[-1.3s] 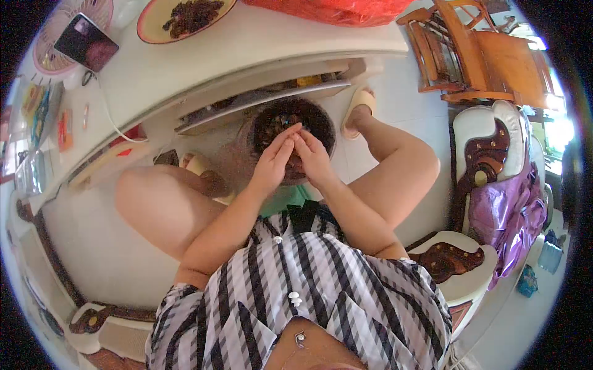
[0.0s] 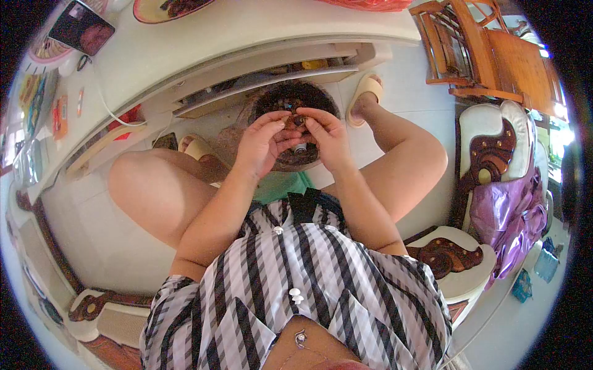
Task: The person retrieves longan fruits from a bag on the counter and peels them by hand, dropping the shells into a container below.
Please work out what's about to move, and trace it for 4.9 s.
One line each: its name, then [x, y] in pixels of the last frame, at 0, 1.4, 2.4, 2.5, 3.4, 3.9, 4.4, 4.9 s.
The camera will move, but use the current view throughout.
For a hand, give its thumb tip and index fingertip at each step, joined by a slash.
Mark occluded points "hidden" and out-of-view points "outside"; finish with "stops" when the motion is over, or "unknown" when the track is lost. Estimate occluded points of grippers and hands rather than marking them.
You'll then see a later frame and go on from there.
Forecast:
dried brown longan: [297, 121] [295, 120] [294, 121] [294, 122] [295, 132] [296, 139] stops
left hand: [282, 122]/[287, 115] [288, 120]/[293, 117] [285, 124]/[287, 115] [288, 125]/[289, 117] [287, 132]/[289, 126] [291, 141]/[293, 137] stops
right hand: [308, 121]/[301, 112] [300, 129]/[301, 116] [301, 128]/[302, 116] [300, 128]/[302, 118] [302, 135]/[301, 129] stops

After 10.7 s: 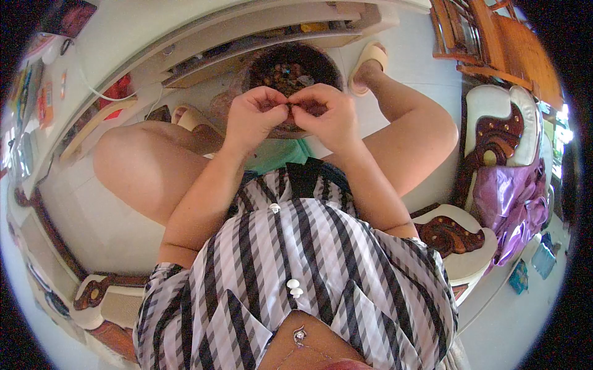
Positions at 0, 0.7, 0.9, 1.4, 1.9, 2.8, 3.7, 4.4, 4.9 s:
left hand: [286, 109]/[285, 101] [285, 108]/[284, 104] [282, 101]/[283, 98] [288, 101]/[290, 97] [287, 103]/[287, 103] [291, 103]/[290, 99] [296, 113]/[297, 105] [293, 116]/[293, 104] [290, 110]/[288, 96]
right hand: [296, 111]/[297, 100] [297, 112]/[295, 100] [295, 107]/[294, 95] [298, 106]/[297, 96] [302, 106]/[300, 102] [298, 109]/[300, 99] [306, 108]/[306, 101] [306, 109]/[303, 104] [304, 102]/[303, 97]

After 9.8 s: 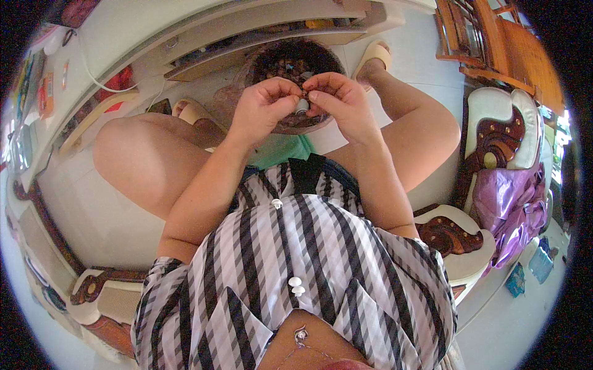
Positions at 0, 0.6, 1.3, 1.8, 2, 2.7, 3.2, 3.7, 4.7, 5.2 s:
dried brown longan: [305, 94] [301, 87] [300, 92] [297, 86] [294, 79] [274, 79] [269, 75] [271, 66] hidden hidden
left hand: [295, 99]/[298, 95] [296, 95]/[292, 91] [295, 96]/[296, 90] [285, 83]/[287, 82] [281, 79]/[285, 79] [262, 72]/[266, 79] [258, 70]/[263, 80] [263, 74]/[264, 67] [280, 78]/[287, 76] [303, 96]/[302, 76]
right hand: [312, 93]/[307, 86] [307, 95]/[301, 82] [307, 98]/[308, 92] [299, 94]/[301, 85] [295, 90]/[300, 74] [281, 81]/[277, 73] [277, 74]/[277, 73] [280, 64]/[278, 68] outside unknown

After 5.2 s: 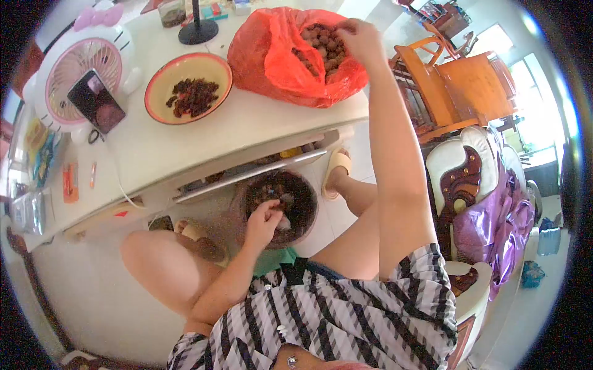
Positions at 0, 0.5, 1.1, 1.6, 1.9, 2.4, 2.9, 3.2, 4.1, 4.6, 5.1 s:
dried brown longan: hidden [333, 36] [282, 215] [280, 210] [279, 207] [280, 208] [276, 211] [281, 211] [277, 208] [279, 207] [274, 210]
left hand: [279, 216]/[277, 201] [285, 221]/[283, 209] [281, 223]/[277, 194] [278, 211]/[279, 200] [272, 210]/[277, 202] [282, 216]/[280, 202] [278, 219]/[278, 203] [276, 216]/[275, 206] [274, 212]/[274, 205] [270, 210]/[272, 205] [266, 207]/[272, 205]
right hand: [341, 29]/[342, 24] [335, 35]/[334, 29] [280, 215]/[273, 214] [277, 210]/[272, 210] [284, 205]/[274, 208] [285, 204]/[275, 207] [278, 213]/[277, 209] [286, 207]/[279, 206] [283, 212]/[279, 207] [284, 209]/[282, 204] [277, 216]/[278, 205]

